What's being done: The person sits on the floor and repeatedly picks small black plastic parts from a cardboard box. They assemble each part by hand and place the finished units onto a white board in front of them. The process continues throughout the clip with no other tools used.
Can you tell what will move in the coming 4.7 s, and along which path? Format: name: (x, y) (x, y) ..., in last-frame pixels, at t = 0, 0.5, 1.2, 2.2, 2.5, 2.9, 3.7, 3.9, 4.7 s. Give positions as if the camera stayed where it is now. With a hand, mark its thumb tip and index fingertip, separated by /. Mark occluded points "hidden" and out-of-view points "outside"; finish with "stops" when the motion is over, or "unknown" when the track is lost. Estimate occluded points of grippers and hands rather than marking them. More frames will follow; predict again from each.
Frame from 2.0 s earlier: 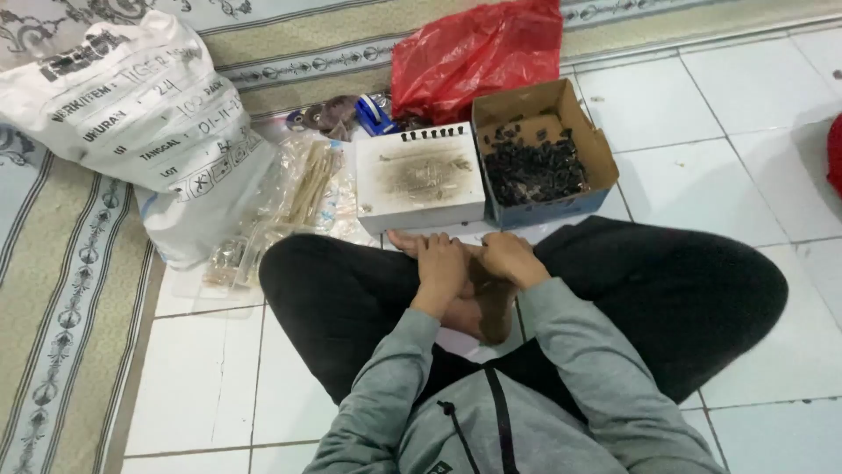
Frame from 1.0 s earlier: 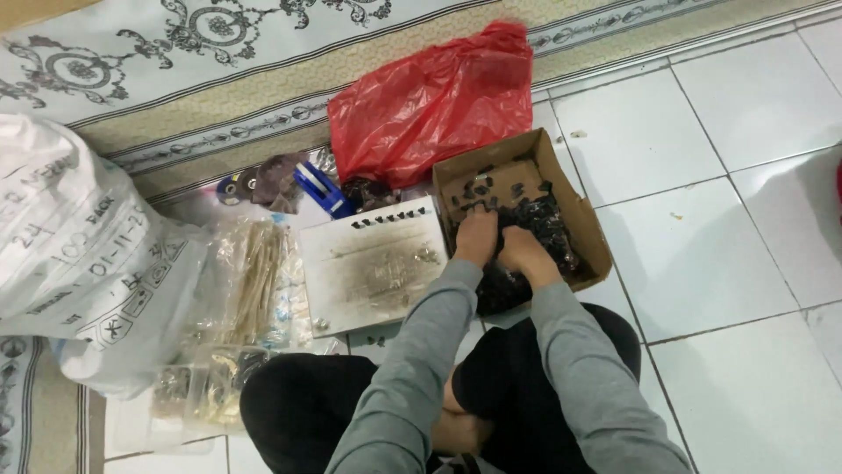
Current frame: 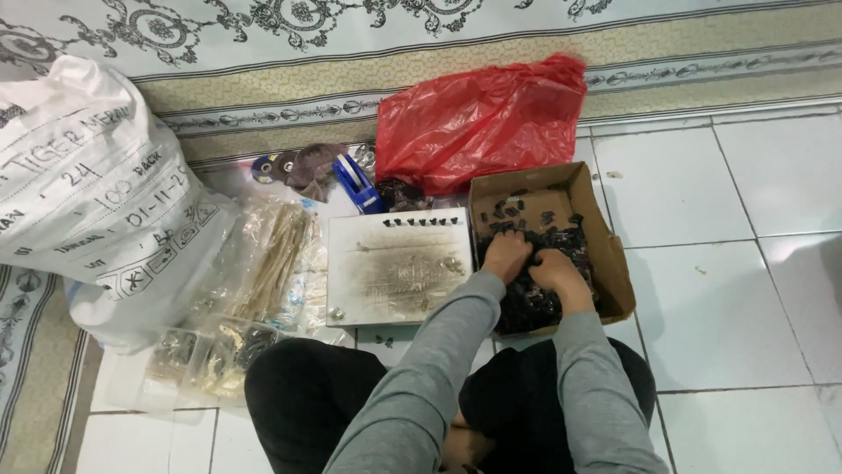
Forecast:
small black plastic clip: hidden hidden (540, 252) (417, 230) (415, 231) (412, 237) (399, 227) (384, 218) (381, 217)
small black plastic piece: hidden hidden (525, 248) (401, 229) (410, 233) (411, 238) hidden hidden hidden
left hand: (517, 251)/(520, 252) (517, 245)/(519, 242) (524, 249)/(528, 246) (396, 230)/(401, 224) (405, 234)/(409, 230) (409, 240)/(413, 235) (381, 244)/(377, 227) (371, 248)/(360, 225) (376, 246)/(367, 223)
right hand: (525, 270)/(536, 261) (531, 247)/(535, 246) (537, 245)/(542, 243) (422, 231)/(421, 222) (421, 232)/(420, 225) (417, 239)/(415, 233) (406, 227)/(405, 221) (388, 219)/(386, 213) (389, 223)/(382, 213)

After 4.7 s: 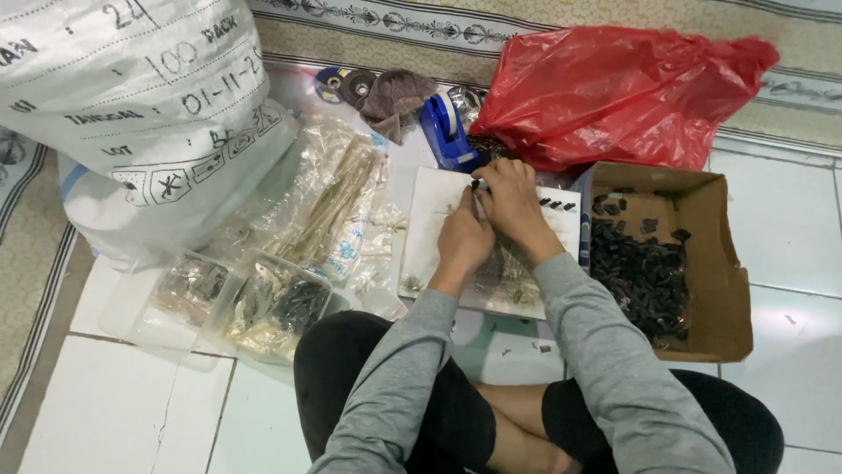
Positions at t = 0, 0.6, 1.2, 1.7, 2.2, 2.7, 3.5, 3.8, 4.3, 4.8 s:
left hand: (481, 221)/(467, 189) (484, 221)/(467, 189) (488, 228)/(461, 191) (502, 265)/(479, 217) (501, 297)/(496, 258) (505, 324)/(511, 294) (609, 265)/(612, 262) (613, 247)/(612, 255) (617, 256)/(614, 255) (607, 275)/(605, 286)
right hand: (480, 193)/(475, 179) (484, 193)/(481, 177) (500, 239)/(497, 229) (525, 286)/(523, 278) (528, 309)/(527, 301) (528, 332)/(526, 319) (628, 281)/(622, 264) (631, 269)/(629, 252) (635, 261)/(626, 253) (613, 271)/(612, 270)

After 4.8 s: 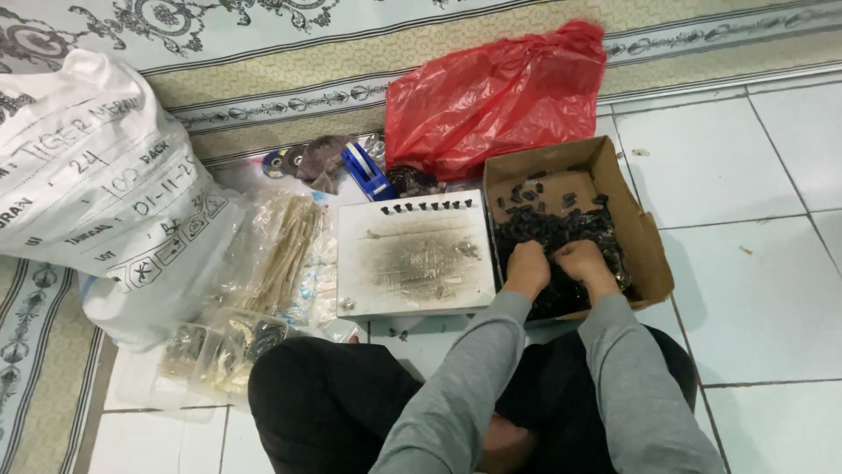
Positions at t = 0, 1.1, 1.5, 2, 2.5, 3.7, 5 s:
small black plastic clip: hidden (413, 236) (418, 235) (412, 237) (415, 240) (377, 204) (380, 210)
small black plastic piece: hidden (389, 237) (407, 234) (411, 238) (415, 241) hidden hidden
left hand: (538, 259)/(541, 270) (388, 239)/(389, 231) (405, 237)/(408, 229) (409, 239)/(411, 232) (415, 242)/(418, 235) (369, 238)/(355, 214) (479, 250)/(485, 239)
right hand: (554, 255)/(559, 254) (418, 239)/(416, 232) (425, 237)/(423, 232) (421, 239)/(419, 236) (425, 243)/(421, 238) (382, 207)/(379, 201) (558, 226)/(561, 220)

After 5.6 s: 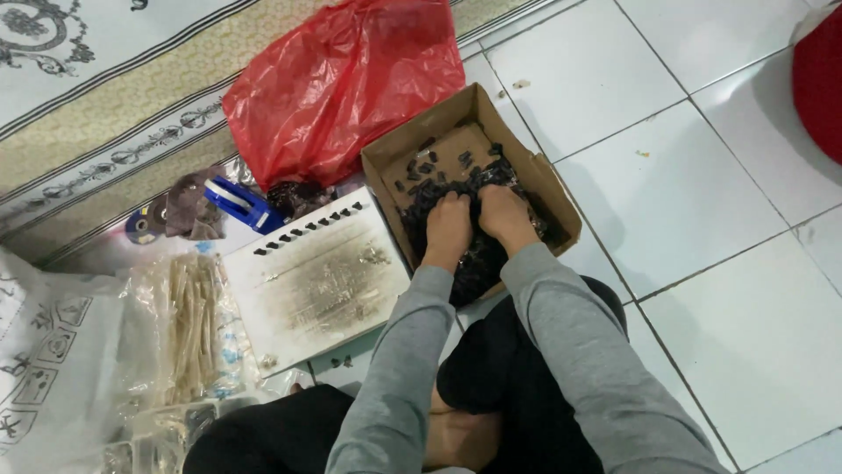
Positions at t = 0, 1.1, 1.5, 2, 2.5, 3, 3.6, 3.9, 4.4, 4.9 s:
small black plastic clip: hidden hidden hidden (446, 210) (252, 286) (201, 280) (200, 283) (199, 281) (206, 257) (250, 250)
small black plastic piece: hidden hidden hidden (353, 252) (198, 297) (202, 281) (195, 287) (194, 284) hidden hidden
left hand: (460, 212)/(464, 209) (468, 201)/(465, 204) (449, 217)/(454, 227) (355, 259)/(357, 248) (191, 304)/(203, 294) (196, 289)/(206, 278) (191, 290)/(203, 279) (199, 285)/(207, 273) (190, 277)/(193, 259) (239, 300)/(236, 270)
right hand: (486, 211)/(483, 210) (479, 204)/(479, 198) (484, 214)/(486, 210) (445, 214)/(447, 206) (252, 286)/(250, 276) (200, 282)/(196, 275) (195, 290)/(187, 286) (191, 289)/(183, 288) (208, 257)/(199, 251) (256, 254)/(254, 251)

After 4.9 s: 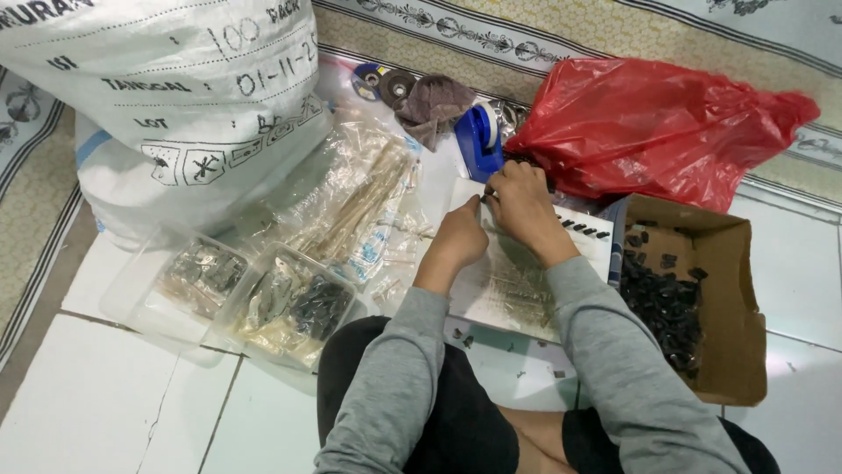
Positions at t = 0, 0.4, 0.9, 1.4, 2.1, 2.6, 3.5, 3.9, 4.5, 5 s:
small black plastic clip: hidden hidden hidden hidden hidden hidden hidden hidden (660, 305) (605, 276)
small black plastic piece: hidden hidden hidden hidden hidden hidden hidden hidden (635, 306) (594, 275)
left hand: (473, 231)/(473, 201) (476, 230)/(475, 201) (480, 229)/(476, 200) (481, 230)/(465, 193) (638, 324)/(638, 325) (637, 325)/(634, 324) (642, 322)/(638, 320) (632, 331)/(631, 332) (637, 314)/(634, 298) (591, 275)/(593, 268)
right hand: (490, 200)/(492, 196) (490, 200)/(491, 197) (487, 201)/(487, 193) (542, 226)/(546, 217) (647, 342)/(638, 330) (636, 328)/(626, 329) (645, 320)/(641, 316) (625, 319)/(619, 318) (666, 313)/(663, 301) (612, 277)/(614, 270)

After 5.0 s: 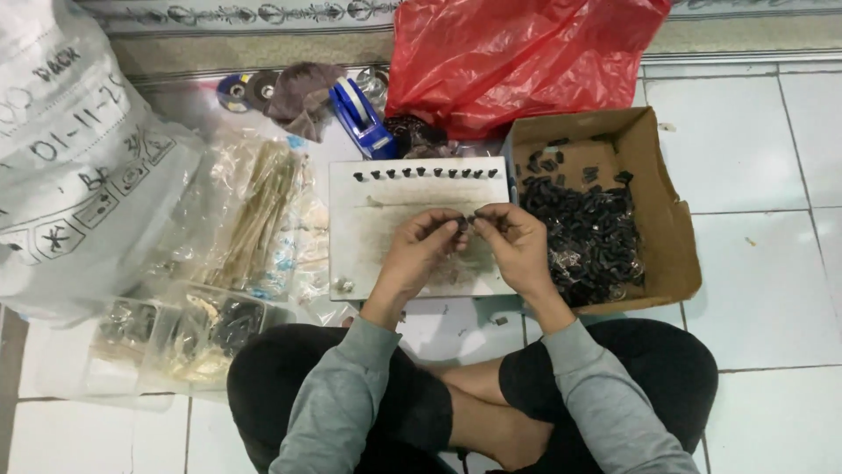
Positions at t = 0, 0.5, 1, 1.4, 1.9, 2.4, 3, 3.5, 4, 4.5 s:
small black plastic clip: (471, 220) (469, 221) (465, 223) (466, 227) (470, 222) (497, 192) (487, 189) stops
left hand: (456, 223)/(462, 215) (460, 225)/(461, 216) (460, 224)/(459, 213) (463, 229)/(466, 218) (468, 228)/(471, 215) (481, 231)/(474, 197) (487, 222)/(481, 190) (485, 222)/(479, 191) (482, 226)/(476, 213) (547, 266)/(546, 267)
right hand: (479, 219)/(478, 211) (477, 218)/(477, 212) (475, 222)/(472, 217) (471, 229)/(467, 221) (474, 225)/(472, 217) (504, 190)/(496, 182) (494, 190)/(483, 185) (493, 195)/(483, 181) (524, 193)/(525, 170) (560, 275)/(557, 266)

